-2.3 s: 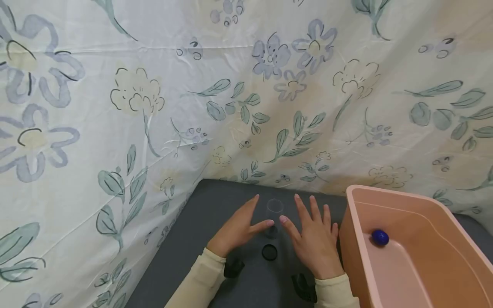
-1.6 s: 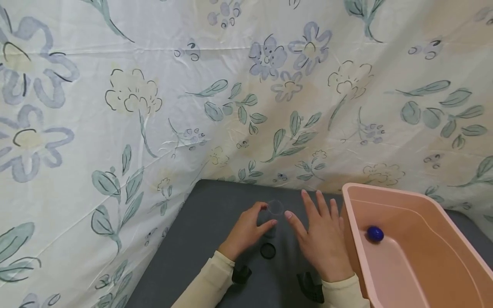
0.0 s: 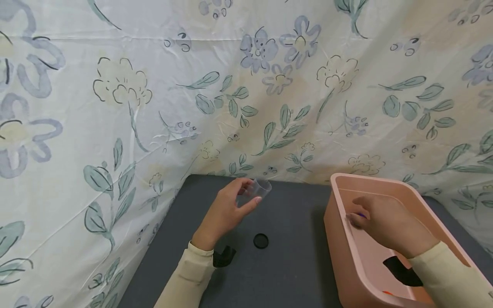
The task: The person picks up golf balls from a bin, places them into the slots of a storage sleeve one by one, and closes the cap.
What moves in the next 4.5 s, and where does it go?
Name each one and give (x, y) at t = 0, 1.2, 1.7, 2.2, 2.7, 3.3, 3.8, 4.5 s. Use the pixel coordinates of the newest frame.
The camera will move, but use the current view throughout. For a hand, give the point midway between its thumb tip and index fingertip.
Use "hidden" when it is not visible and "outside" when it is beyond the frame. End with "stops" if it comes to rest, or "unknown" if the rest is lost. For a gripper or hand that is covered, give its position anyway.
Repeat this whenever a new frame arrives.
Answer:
blue golf ball: hidden hidden hidden (360, 247) (359, 220) (350, 201) (319, 190) (281, 189)
left hand: (258, 194) (258, 194) (263, 200) (263, 203) stops

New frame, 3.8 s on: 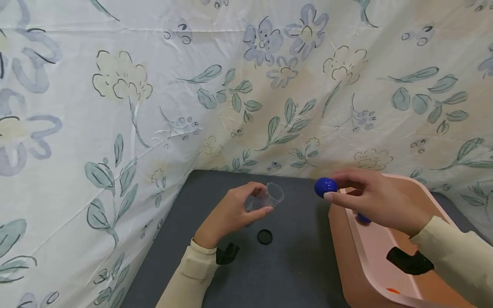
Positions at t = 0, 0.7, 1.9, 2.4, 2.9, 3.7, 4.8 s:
blue golf ball: (326, 187) (286, 187) (249, 209) stops
right hand: (327, 189) (288, 189) (282, 191) (303, 186) (335, 180) (366, 205) unknown

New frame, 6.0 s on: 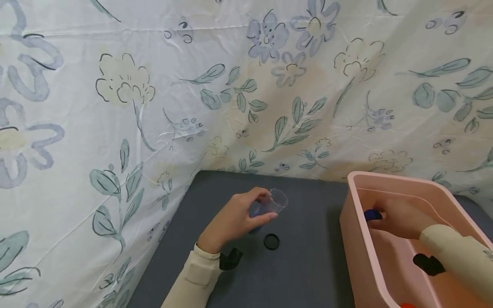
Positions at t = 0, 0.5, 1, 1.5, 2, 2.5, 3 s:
blue golf ball: (373, 216) (376, 198) (362, 183) (337, 185) (318, 187) (295, 189) (281, 198)
right hand: (367, 221) (371, 201) (359, 184) (338, 188) (318, 189) (296, 189) (283, 199)

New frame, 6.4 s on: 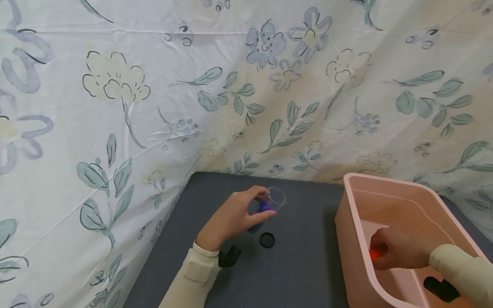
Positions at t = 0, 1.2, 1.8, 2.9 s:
orange golf ball: (375, 254) (357, 200) (330, 192) (287, 187)
right hand: (374, 264) (355, 199) (325, 194) (287, 187)

